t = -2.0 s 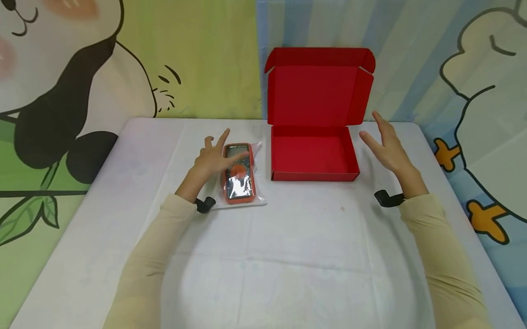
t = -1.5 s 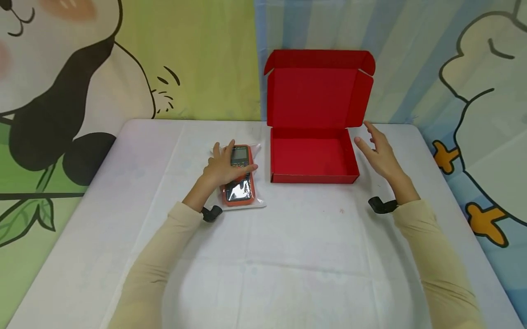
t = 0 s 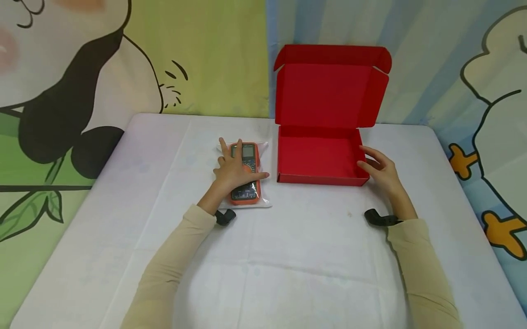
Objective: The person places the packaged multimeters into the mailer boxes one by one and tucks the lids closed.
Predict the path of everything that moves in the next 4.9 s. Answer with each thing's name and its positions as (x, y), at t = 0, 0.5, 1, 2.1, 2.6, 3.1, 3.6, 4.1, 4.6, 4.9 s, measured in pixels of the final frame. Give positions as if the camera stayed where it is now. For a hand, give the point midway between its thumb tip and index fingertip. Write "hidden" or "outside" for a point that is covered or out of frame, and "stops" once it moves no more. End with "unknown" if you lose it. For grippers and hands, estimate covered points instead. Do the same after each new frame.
orange multimeter in clear plastic bag: (245, 175) (245, 175) (245, 175) (242, 172) (241, 169) (249, 168) (263, 167) (276, 166) (285, 165) (287, 163)
left hand: (250, 155) (250, 155) (247, 157) (245, 155) (244, 151) (254, 149) (271, 149) (285, 148) (296, 148) (300, 147)

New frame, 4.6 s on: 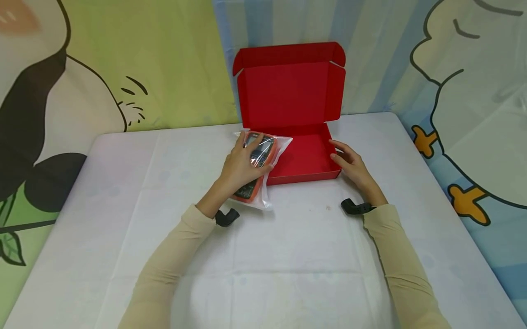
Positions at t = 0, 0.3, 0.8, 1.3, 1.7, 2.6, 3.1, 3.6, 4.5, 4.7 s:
orange multimeter in clear plastic bag: (255, 167) (257, 165) (264, 162) (268, 161) (272, 158) (282, 153) (286, 152) (291, 153) stops
left hand: (265, 149) (268, 148) (275, 146) (282, 147) (287, 147) (299, 147) (304, 150) (308, 153) (308, 157) (307, 157)

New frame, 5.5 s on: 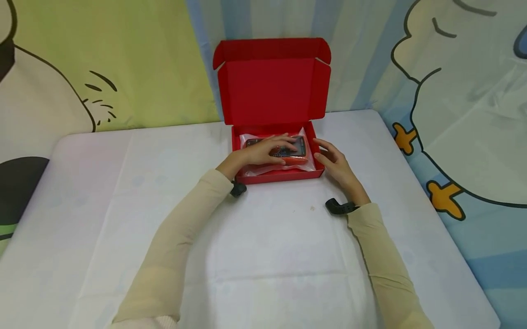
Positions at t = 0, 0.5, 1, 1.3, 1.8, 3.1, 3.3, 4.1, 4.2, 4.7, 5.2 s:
left hand: (289, 157) (289, 157) (282, 148) (271, 138) (258, 127) (230, 95) (230, 95) (236, 95) (235, 95) (225, 94) (217, 95)
right hand: (313, 146) (312, 146) (313, 147) (315, 144) (317, 139) (320, 87) (319, 87) (313, 92) (313, 93) (319, 93) (334, 86)

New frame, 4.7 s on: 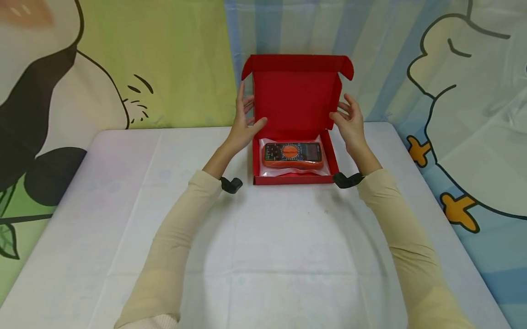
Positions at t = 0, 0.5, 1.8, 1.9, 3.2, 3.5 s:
left hand: (252, 99) (246, 99) (244, 102) (245, 100) (251, 112) (251, 117)
right hand: (338, 102) (353, 96) (355, 100) (353, 100) (350, 111) (350, 117)

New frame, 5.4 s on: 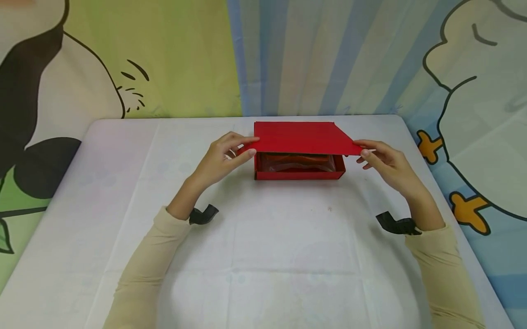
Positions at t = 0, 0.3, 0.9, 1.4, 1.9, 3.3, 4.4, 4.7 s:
red cardboard mailer box: (299, 145) (300, 147) (300, 150) (300, 151) (298, 154) stops
left hand: (254, 146) (254, 151) (254, 160) (255, 168) (255, 174) (254, 180) stops
right hand: (357, 148) (357, 152) (355, 159) (351, 164) (348, 167) (346, 172) (341, 182) (341, 182)

